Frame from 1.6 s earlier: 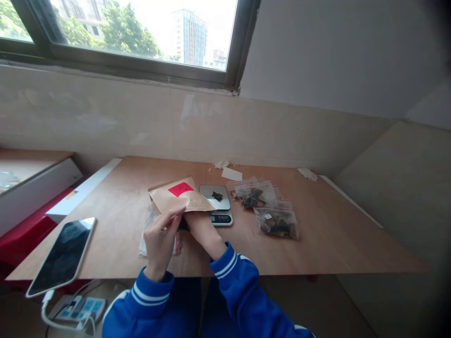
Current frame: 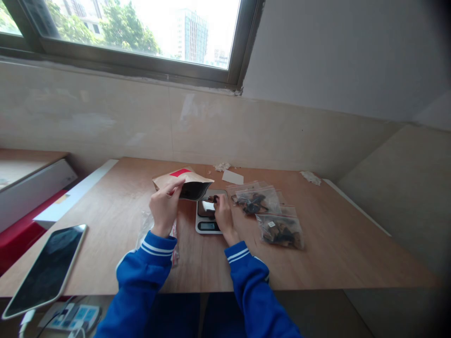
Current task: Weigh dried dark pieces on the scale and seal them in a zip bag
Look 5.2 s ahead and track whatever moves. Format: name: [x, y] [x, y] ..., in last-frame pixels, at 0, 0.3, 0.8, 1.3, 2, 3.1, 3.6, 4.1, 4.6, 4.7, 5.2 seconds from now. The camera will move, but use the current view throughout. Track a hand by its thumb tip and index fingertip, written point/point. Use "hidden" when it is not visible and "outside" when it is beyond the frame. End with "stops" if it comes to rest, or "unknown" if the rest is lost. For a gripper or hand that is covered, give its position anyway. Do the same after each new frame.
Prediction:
brown paper pouch with red label: [183, 183] [183, 183] [183, 185] [183, 186] [183, 186] [182, 187] [180, 189] stops
dried dark piece: hidden [206, 238] [206, 238] [206, 238] [202, 241] [221, 210] hidden hidden hidden hidden hidden
left hand: [182, 184]/[183, 181] [180, 185]/[182, 181] [180, 188]/[183, 183] [180, 189]/[182, 185] [179, 191]/[181, 186] [177, 192]/[179, 187] [175, 204]/[179, 197] [170, 207]/[172, 200] [169, 205]/[172, 198] [171, 205]/[174, 198] [171, 198]/[174, 194]
right hand: [218, 202]/[213, 200] [218, 198]/[212, 197] [229, 193]/[230, 189] [224, 202]/[217, 202] [202, 247]/[196, 249] [222, 214]/[217, 212] [178, 206]/[170, 199] [172, 211]/[166, 203] [185, 215]/[172, 214] [187, 215]/[177, 216] [223, 207]/[222, 202]

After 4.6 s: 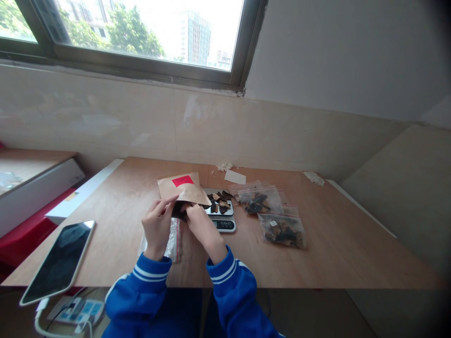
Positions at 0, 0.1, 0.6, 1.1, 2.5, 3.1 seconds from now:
left hand: [174, 202]/[177, 196] [175, 202]/[178, 196] [176, 196]/[178, 192] [167, 191]/[169, 187] [169, 211]/[171, 205] [169, 207]/[172, 202]
right hand: [188, 212]/[176, 212] [191, 213]/[181, 214] [226, 205]/[225, 201] [230, 199]/[231, 200] unknown

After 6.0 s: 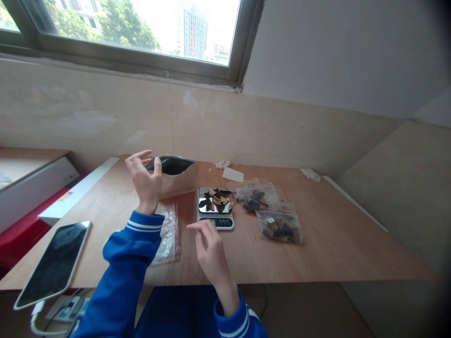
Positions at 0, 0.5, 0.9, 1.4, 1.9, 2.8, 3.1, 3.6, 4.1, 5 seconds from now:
clear zip bag: [163, 235] [163, 235] [156, 231] [194, 227] [200, 228] [186, 207] stops
left hand: [158, 159]/[151, 152] [159, 168]/[142, 160] [172, 215]/[167, 217] [192, 225]/[196, 234] [182, 222]/[183, 236] [185, 198]/[188, 205] [184, 200]/[188, 209] [184, 203]/[188, 212] stops
right hand: [200, 234]/[185, 230] [173, 238]/[173, 234] [178, 233]/[177, 234] [195, 230]/[196, 228] [220, 220]/[221, 225] [222, 206]/[221, 199] [225, 204]/[222, 201] [231, 203]/[228, 204] [234, 198]/[232, 199] [233, 192]/[232, 193]

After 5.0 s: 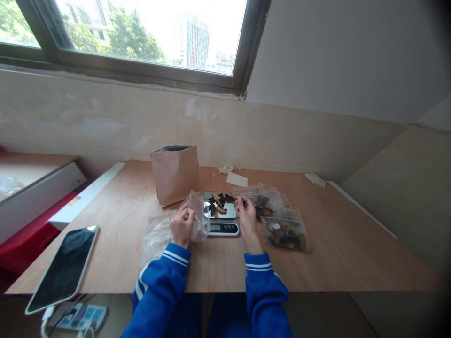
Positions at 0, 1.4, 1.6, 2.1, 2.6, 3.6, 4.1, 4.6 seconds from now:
bunch of dried dark pieces: [218, 204] [218, 204] [218, 204] [218, 204] [218, 203] [204, 206] [211, 202] [215, 200]
dried tan piece: hidden [205, 248] [205, 248] [213, 216] hidden hidden hidden hidden
left hand: [190, 210]/[194, 218] [188, 210]/[194, 214] [186, 210]/[193, 215] [186, 211]/[194, 210] [179, 212]/[189, 209] [181, 209]/[188, 204] [178, 208]/[187, 208] [180, 210]/[187, 204]
right hand: [237, 198]/[237, 199] [244, 221]/[239, 218] [211, 246]/[207, 240] [211, 219]/[213, 209] [215, 206]/[209, 201] [197, 207]/[196, 199] [202, 207]/[206, 194] [208, 200]/[208, 199]

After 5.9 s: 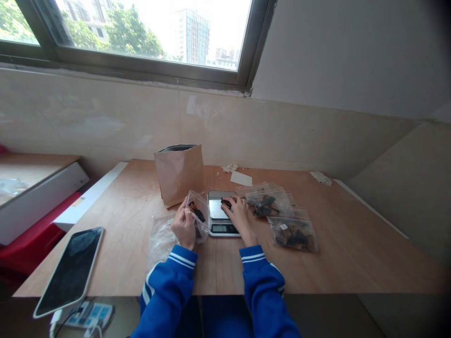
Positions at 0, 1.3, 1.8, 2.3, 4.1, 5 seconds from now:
clear zip bag: [197, 216] [196, 216] [195, 215] [195, 216] [232, 242] [230, 245]
bunch of dried dark pieces: [197, 212] [197, 212] [196, 212] [196, 215] [231, 246] [231, 252]
dried dark piece: hidden [232, 250] [231, 252] [226, 225] hidden hidden
left hand: [186, 208]/[186, 199] [186, 209]/[188, 199] [184, 209]/[191, 204] [184, 209]/[189, 201] [208, 224]/[208, 222] [207, 228]/[204, 224]
right hand: [223, 205]/[224, 199] [220, 207]/[214, 208] [234, 253]/[226, 256] [225, 226]/[215, 224] [262, 231]/[252, 229] [260, 233]/[251, 232]

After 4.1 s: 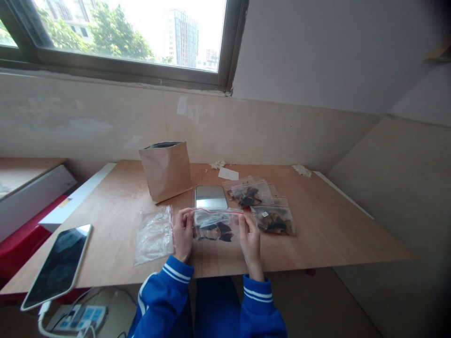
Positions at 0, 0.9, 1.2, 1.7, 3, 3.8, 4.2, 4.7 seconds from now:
right hand: [241, 216]/[233, 216] [240, 219]/[234, 219] [241, 219]/[235, 221] [240, 219]/[235, 219] [228, 219]/[227, 218] [233, 220]/[230, 219] [239, 220]/[231, 221] [231, 220]/[228, 219]

